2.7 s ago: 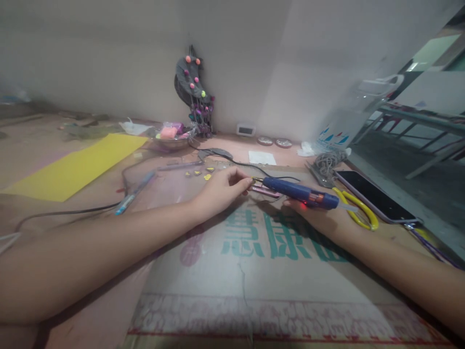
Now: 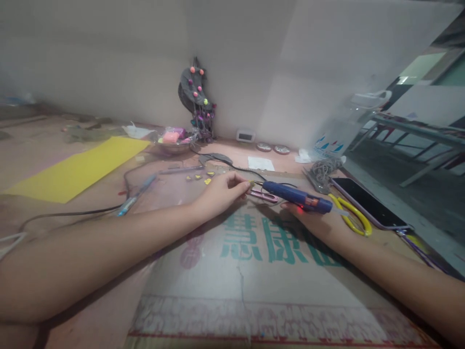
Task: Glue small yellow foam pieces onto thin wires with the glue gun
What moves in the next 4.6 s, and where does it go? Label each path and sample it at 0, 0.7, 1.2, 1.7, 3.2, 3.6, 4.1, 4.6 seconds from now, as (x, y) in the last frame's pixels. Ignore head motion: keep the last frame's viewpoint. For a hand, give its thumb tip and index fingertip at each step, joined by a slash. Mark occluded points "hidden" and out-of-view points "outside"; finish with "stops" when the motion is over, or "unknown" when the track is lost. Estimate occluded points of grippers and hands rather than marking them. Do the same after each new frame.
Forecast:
blue hot glue gun: (296, 198) (297, 199) (293, 200) (294, 199) (276, 153) stops
thin gray wire strand: hidden hidden hidden hidden (264, 204) (264, 204) (254, 207) (258, 206)
right hand: (284, 201)/(287, 203) (285, 205)/(289, 208) (283, 205)/(289, 208) (282, 205)/(286, 206) (273, 160)/(277, 161) (286, 164)/(292, 161) (258, 205)/(256, 208) (269, 199)/(261, 195)

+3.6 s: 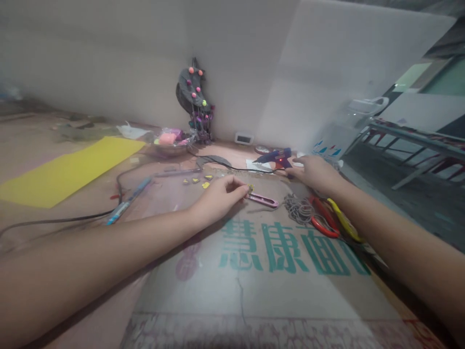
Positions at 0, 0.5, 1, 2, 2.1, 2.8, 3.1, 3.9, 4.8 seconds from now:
small yellow foam piece: (251, 188) (252, 189) (255, 196) (258, 205) (259, 205) (257, 207) (257, 204) (256, 198) (259, 205)
thin gray wire strand: (263, 210) (253, 213) (258, 212) hidden hidden hidden hidden (260, 210) hidden
left hand: (251, 187)/(247, 193) (252, 190)/(247, 195) (253, 196)/(250, 200) (258, 205)/(254, 210) (258, 206)/(254, 210) (257, 202)/(254, 205) (259, 205)/(259, 204) (256, 199)/(253, 201) (259, 204)/(256, 205)
right hand: (286, 168)/(291, 165) (258, 211)/(256, 213) (269, 205)/(261, 200) (262, 204)/(263, 205) (262, 204)/(263, 204) (260, 206)/(261, 204) (262, 204)/(262, 207) (265, 201)/(263, 194) (260, 201)/(259, 204)

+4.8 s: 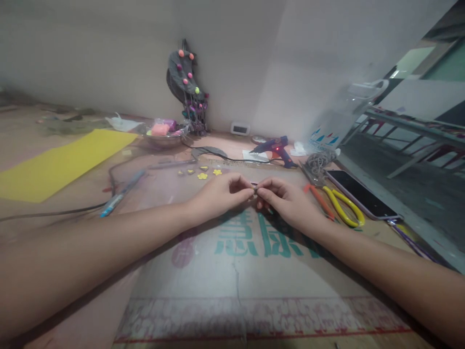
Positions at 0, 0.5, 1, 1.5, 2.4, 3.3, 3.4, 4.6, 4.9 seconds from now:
right hand: (255, 190)/(255, 193) (256, 190)/(257, 193) (266, 181)/(257, 191) (288, 162)/(278, 161) (272, 176)/(273, 179) (273, 183)/(269, 177) (274, 183)/(268, 176) (272, 183)/(266, 177) (271, 183)/(265, 179)

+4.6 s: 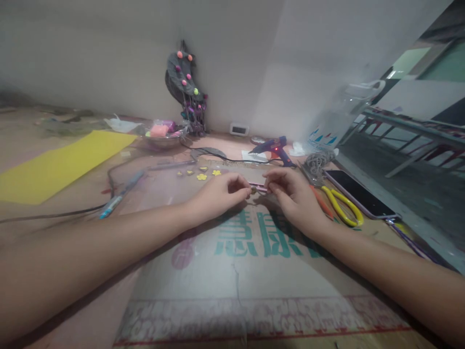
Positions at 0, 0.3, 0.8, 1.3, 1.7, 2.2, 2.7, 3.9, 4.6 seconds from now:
right hand: (271, 184)/(265, 178) (271, 183)/(264, 180) (259, 188)/(252, 189) (256, 191)/(256, 196) (257, 188)/(258, 196) (256, 190)/(257, 197) (268, 180)/(271, 184) (268, 187)/(265, 190) (265, 184)/(264, 185)

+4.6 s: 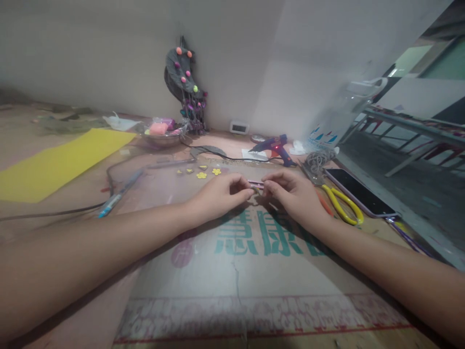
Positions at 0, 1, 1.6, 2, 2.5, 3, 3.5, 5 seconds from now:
left hand: (254, 192)/(250, 196) (255, 193)/(250, 197) (254, 193)/(250, 197) (254, 193)/(250, 197) (253, 193)/(250, 197) (256, 190)/(253, 194) (249, 178)/(244, 194) (239, 171)/(236, 189)
right hand: (266, 183)/(265, 183) (274, 191)/(269, 195) (274, 186)/(266, 189) (265, 181)/(265, 183) (258, 191)/(255, 193) (258, 191)/(259, 197) stops

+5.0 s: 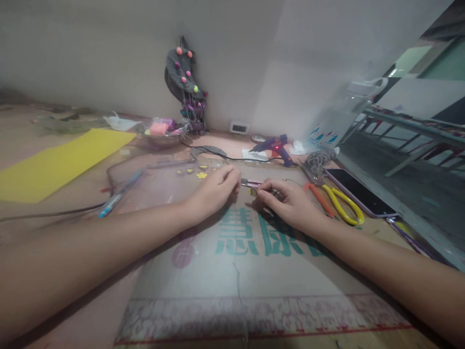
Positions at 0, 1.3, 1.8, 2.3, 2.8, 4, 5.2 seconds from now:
thin gray wire strand: (255, 200) hidden hidden hidden hidden (256, 187) (265, 197)
left hand: (239, 171)/(237, 189) (252, 190)/(250, 193) (255, 198)/(251, 197) (255, 189)/(252, 194) stops
right hand: (258, 192)/(260, 200) (258, 191)/(257, 197) (259, 191)/(257, 197) (257, 193)/(256, 198) (259, 192)/(255, 197) (262, 190)/(260, 195) (298, 167)/(294, 167)

